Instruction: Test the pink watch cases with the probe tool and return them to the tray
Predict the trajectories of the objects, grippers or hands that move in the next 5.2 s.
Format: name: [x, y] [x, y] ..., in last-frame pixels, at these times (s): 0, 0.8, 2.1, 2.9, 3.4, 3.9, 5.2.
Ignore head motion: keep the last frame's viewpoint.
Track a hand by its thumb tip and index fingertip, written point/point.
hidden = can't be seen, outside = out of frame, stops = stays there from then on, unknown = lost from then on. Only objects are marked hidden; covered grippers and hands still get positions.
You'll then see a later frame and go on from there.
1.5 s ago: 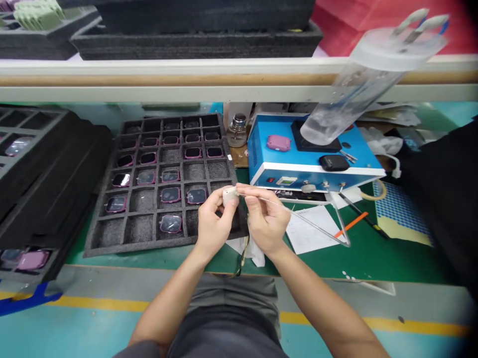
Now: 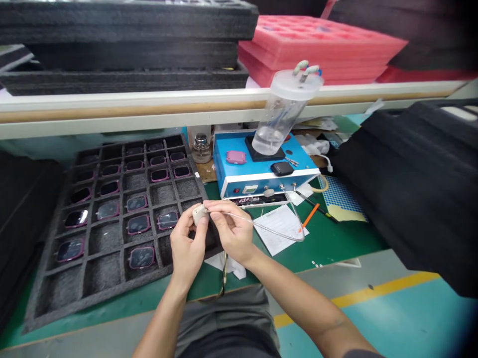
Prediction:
probe tool with clear tube: [223, 213] [220, 213] [220, 213] hidden hidden hidden [203, 262]
white watch case: [199, 214] [198, 214] [198, 214] [197, 209] [386, 179] hidden hidden
right hand: [214, 213]/[207, 213] [214, 212]/[206, 213] [213, 211]/[206, 213] [240, 266]/[230, 240] unknown

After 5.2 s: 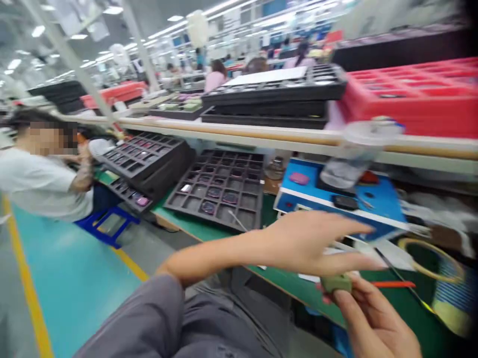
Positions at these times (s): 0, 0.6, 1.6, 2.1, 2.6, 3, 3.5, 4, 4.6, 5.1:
green watch case: [336, 283] hidden [150, 217] [141, 225] [149, 209] [153, 214] [165, 209] [163, 210] [160, 183] hidden
stack of black foam trays: [146, 159] [146, 159] [146, 159] [149, 161] [142, 155] [146, 152] [150, 161] [153, 160] [148, 142] [160, 160]
right hand: [329, 289]/[328, 275] [186, 241]/[195, 235] [157, 196]/[140, 183] [158, 186]/[139, 167] [146, 174]/[127, 145] [147, 173]/[128, 141] [151, 184]/[131, 159] [151, 183]/[137, 167] [143, 156]/[131, 138] [147, 180]/[134, 166]

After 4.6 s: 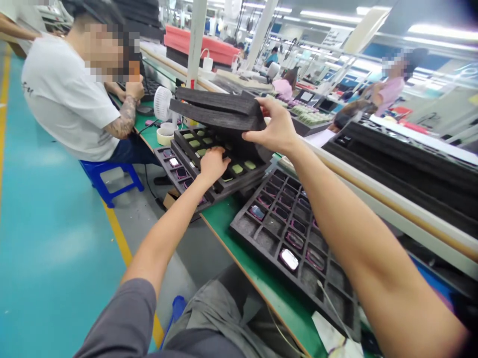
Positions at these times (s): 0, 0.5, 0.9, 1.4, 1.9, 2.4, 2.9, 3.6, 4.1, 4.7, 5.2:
probe tool with clear tube: [327, 297] [327, 297] [327, 297] [335, 293] [372, 297] [400, 291] [389, 297] [382, 294] [379, 295] [382, 292] [384, 290]
stack of black foam trays: [220, 111] [217, 139] [210, 129] stops
pink-purple watch case: hidden hidden hidden [370, 238] [370, 238] [368, 230] [379, 281] [381, 280] [383, 280] [385, 278] [388, 277]
left hand: [229, 160]/[226, 154] [225, 189]/[221, 177] [249, 217]/[252, 210] [345, 283]/[350, 280] [392, 291]/[400, 287] [368, 237]/[368, 231] [383, 290]/[369, 273] [381, 289]/[370, 273] [381, 289]/[371, 274] [378, 285]/[370, 268] [381, 284]/[368, 265]
right hand: [247, 137]/[250, 104] [230, 170]/[226, 142] [275, 230]/[275, 213] outside [415, 313]/[399, 302] [422, 293]/[407, 281] [420, 305]/[414, 296] [410, 298]/[402, 291] [405, 297]/[399, 289] [412, 295]/[406, 287] [415, 294]/[406, 285]

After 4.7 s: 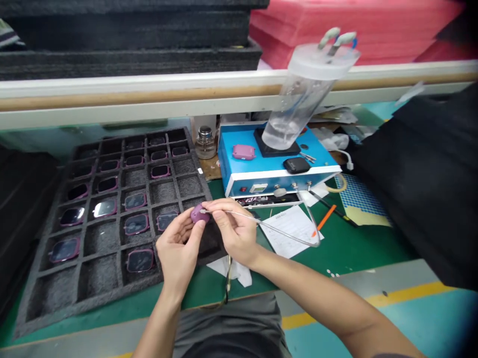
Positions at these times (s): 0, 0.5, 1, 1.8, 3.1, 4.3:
probe tool with clear tube: [220, 212] [227, 211] [232, 210] [231, 211] [227, 219] [218, 220]
pink-purple watch case: [199, 214] [199, 213] [199, 212] [199, 212] [198, 218] [207, 245]
pink-purple watch case: [167, 221] [167, 221] [167, 221] [167, 221] [167, 221] [199, 219]

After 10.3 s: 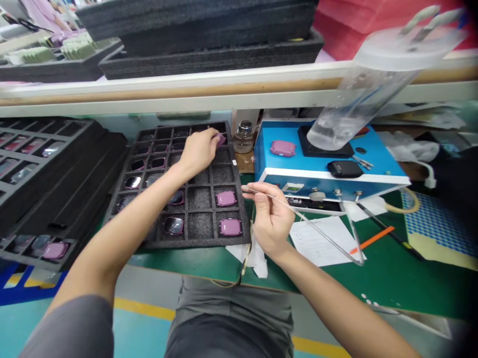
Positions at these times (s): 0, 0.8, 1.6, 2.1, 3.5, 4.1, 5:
pink-purple watch case: [220, 139] [227, 190] stops
left hand: [222, 142]/[223, 142] [234, 195]/[225, 188] stops
right hand: [261, 193]/[250, 188] [256, 198]/[249, 194] [253, 199]/[247, 193] stops

